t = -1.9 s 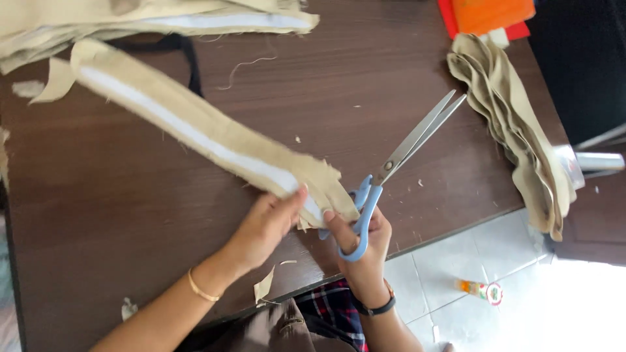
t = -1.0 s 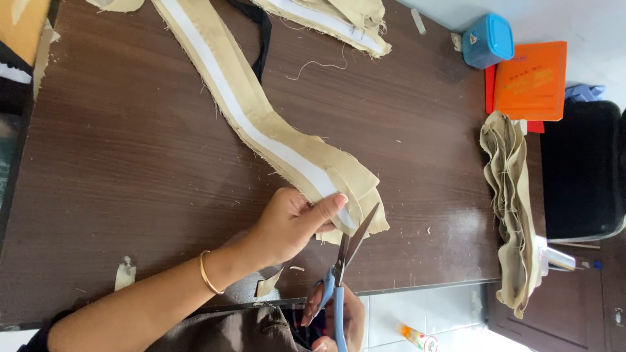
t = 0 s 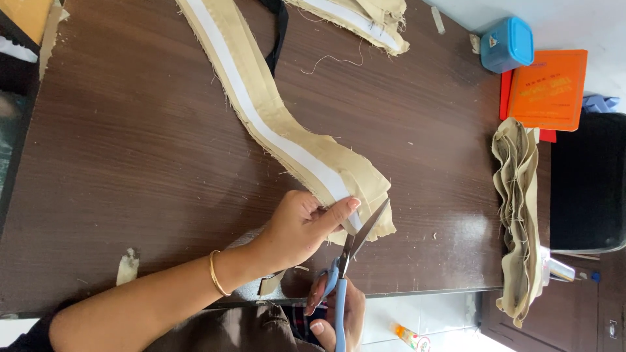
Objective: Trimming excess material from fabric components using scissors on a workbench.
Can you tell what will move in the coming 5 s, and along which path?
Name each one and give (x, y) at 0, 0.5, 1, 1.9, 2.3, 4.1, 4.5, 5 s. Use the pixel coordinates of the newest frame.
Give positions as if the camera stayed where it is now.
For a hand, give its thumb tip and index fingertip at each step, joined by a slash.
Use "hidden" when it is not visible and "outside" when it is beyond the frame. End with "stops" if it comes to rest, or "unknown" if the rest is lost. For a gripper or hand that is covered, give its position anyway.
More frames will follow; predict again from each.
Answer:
beige fabric strip with white band: (274, 122) (273, 123) (274, 123) (288, 134) (314, 165) (421, 196) (427, 197) (425, 192)
blue-handled scissors: (343, 263) (343, 263) (343, 264) (406, 274) (502, 270) (343, 283) (359, 264) (343, 278)
left hand: (355, 205)/(352, 231) (354, 204)/(331, 238) (355, 204)/(327, 236) (366, 229)/(338, 253) (344, 203)/(362, 205) (351, 212)/(350, 201) (350, 227)/(358, 218) (358, 225)/(359, 212)
right hand: (314, 320)/(313, 299) (313, 315)/(313, 305) (312, 315)/(314, 308) (371, 324)/(349, 281) (432, 272)/(451, 283) (332, 313)/(325, 329) (358, 330)/(326, 301) (336, 340)/(308, 308)

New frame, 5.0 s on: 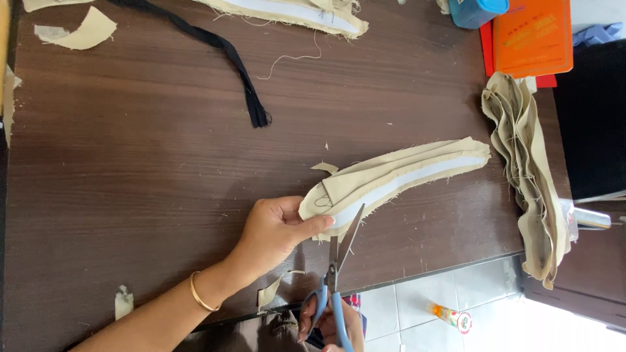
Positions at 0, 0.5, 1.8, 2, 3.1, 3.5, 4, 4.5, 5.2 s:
beige fabric strip with white band: (394, 174) (391, 173) (387, 172) (387, 172) (384, 172) (384, 171) (334, 147) stops
blue-handled scissors: (332, 276) (327, 268) (326, 266) (327, 266) (324, 266) (324, 266) (428, 260) (461, 200) (464, 183)
small curved beige fabric scrap: (325, 168) (325, 168) (325, 168) (325, 168) (325, 168) (325, 168) (325, 168) (325, 168) (308, 169)
left hand: (331, 221)/(334, 208) (333, 224)/(335, 206) (332, 223)/(331, 210) (332, 222)/(331, 210) (331, 220)/(331, 205) (330, 219)/(332, 203) (235, 128)/(223, 110) (228, 132)/(230, 99) (237, 134)/(235, 106)
right hand: (326, 340)/(305, 311) (309, 333)/(302, 307) (304, 319)/(309, 315) (302, 318)/(309, 318) (301, 314)/(308, 324) (300, 312)/(307, 326) (409, 298)/(431, 294) (432, 219)/(465, 227) (282, 239)/(301, 180)

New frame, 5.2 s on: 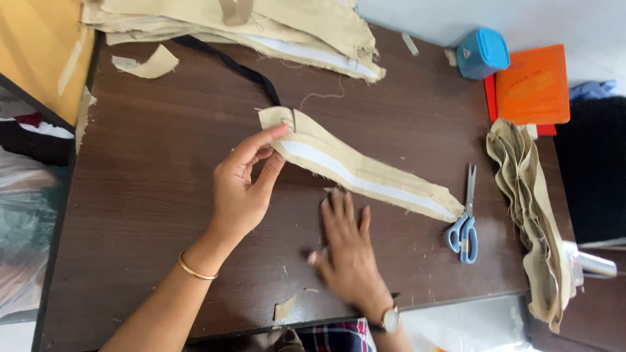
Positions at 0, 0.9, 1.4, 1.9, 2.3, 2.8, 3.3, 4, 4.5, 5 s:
beige fabric strip with white band: (360, 173) (378, 177) (399, 188) (397, 189) (397, 188) (406, 187) (418, 189) (424, 193) (407, 185) (402, 183)
left hand: (282, 155)/(284, 132) (297, 164)/(308, 148) (313, 178)/(317, 165) (331, 201)/(326, 198) (332, 204)/(331, 204) (326, 207)/(342, 208) (343, 214)/(353, 205) (341, 213)/(346, 200) (317, 188)/(335, 192) (319, 190)/(336, 189)

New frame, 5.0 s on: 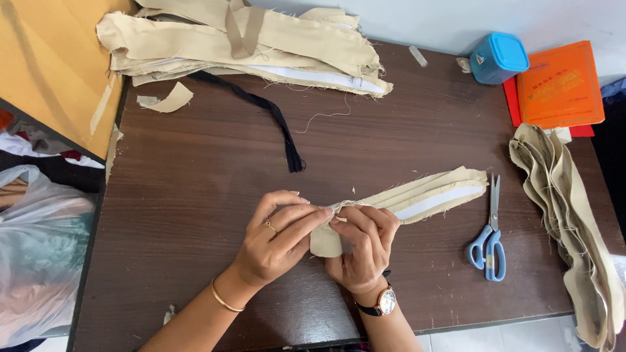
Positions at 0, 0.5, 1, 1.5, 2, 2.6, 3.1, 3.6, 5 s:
beige fabric strip with white band: (396, 202) (399, 207) (402, 236) (406, 236) (392, 241) (390, 245) (388, 249) (392, 245) (396, 250)
left hand: (312, 213)/(328, 211) (316, 215)/(329, 212) (317, 212)/(322, 214) (320, 224)/(320, 234) (313, 209)/(327, 222) (321, 208)/(329, 220) (321, 217)/(328, 236) (325, 216)/(328, 231) (329, 220)/(328, 217)
right hand: (336, 236)/(336, 223) (340, 217)/(333, 208) (339, 202)/(331, 211) (347, 215)/(346, 228) (343, 203)/(332, 211) (363, 196)/(351, 213) (357, 197)/(347, 223) (362, 196)/(351, 223) (345, 195)/(339, 219)

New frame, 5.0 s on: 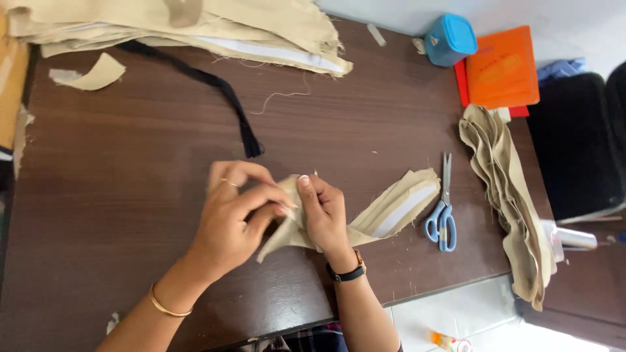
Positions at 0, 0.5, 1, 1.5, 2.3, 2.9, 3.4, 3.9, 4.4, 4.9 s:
beige fabric strip with white band: (358, 231) (281, 168) (225, 144) (175, 158) (203, 153) (185, 146) (181, 143) (180, 145) stops
left hand: (288, 205)/(288, 203) (172, 138)/(176, 147) (296, 206)/(276, 170) (287, 195)/(278, 165) (330, 203)/(340, 178) (299, 196)/(322, 169) (303, 194)/(313, 163) (305, 191)/(317, 171) (304, 188)/(319, 172) (311, 198)/(321, 186)
right hand: (306, 178)/(300, 203) (382, 210)/(390, 171) (375, 172)/(383, 170) (342, 179)/(341, 186) (345, 180)/(348, 184) (314, 190)/(346, 157) (311, 195)/(345, 155) (320, 187)/(353, 154) (312, 194)/(346, 177) (314, 196)/(338, 192)

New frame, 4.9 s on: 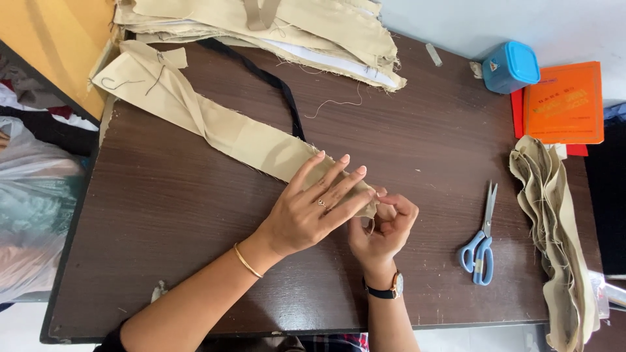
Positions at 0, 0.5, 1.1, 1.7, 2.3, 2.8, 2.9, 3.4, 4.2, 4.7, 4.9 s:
beige fabric strip with white band: (243, 140) (239, 143) (239, 141) (240, 142) (224, 181) (214, 236) (216, 236) (206, 236) (206, 239) (201, 245) (203, 247)
left hand: (362, 205)/(374, 195) (361, 200)/(367, 189) (351, 194)/(368, 180) (343, 190)/(362, 175) (340, 173)/(341, 185) (366, 209)/(347, 218) (367, 211)/(353, 219) (349, 193)/(349, 194) (333, 179)/(332, 186) (326, 164)/(335, 170) (333, 170)/(344, 174)
right hand: (357, 204)/(383, 205) (361, 197)/(373, 188) (364, 197)/(376, 192) (368, 194)/(374, 190) (367, 202)/(347, 198) (382, 195)/(367, 192) (379, 198)/(373, 191) (379, 202)/(372, 200) (341, 207)/(344, 195) (342, 206)/(342, 195) (347, 207)/(345, 200)

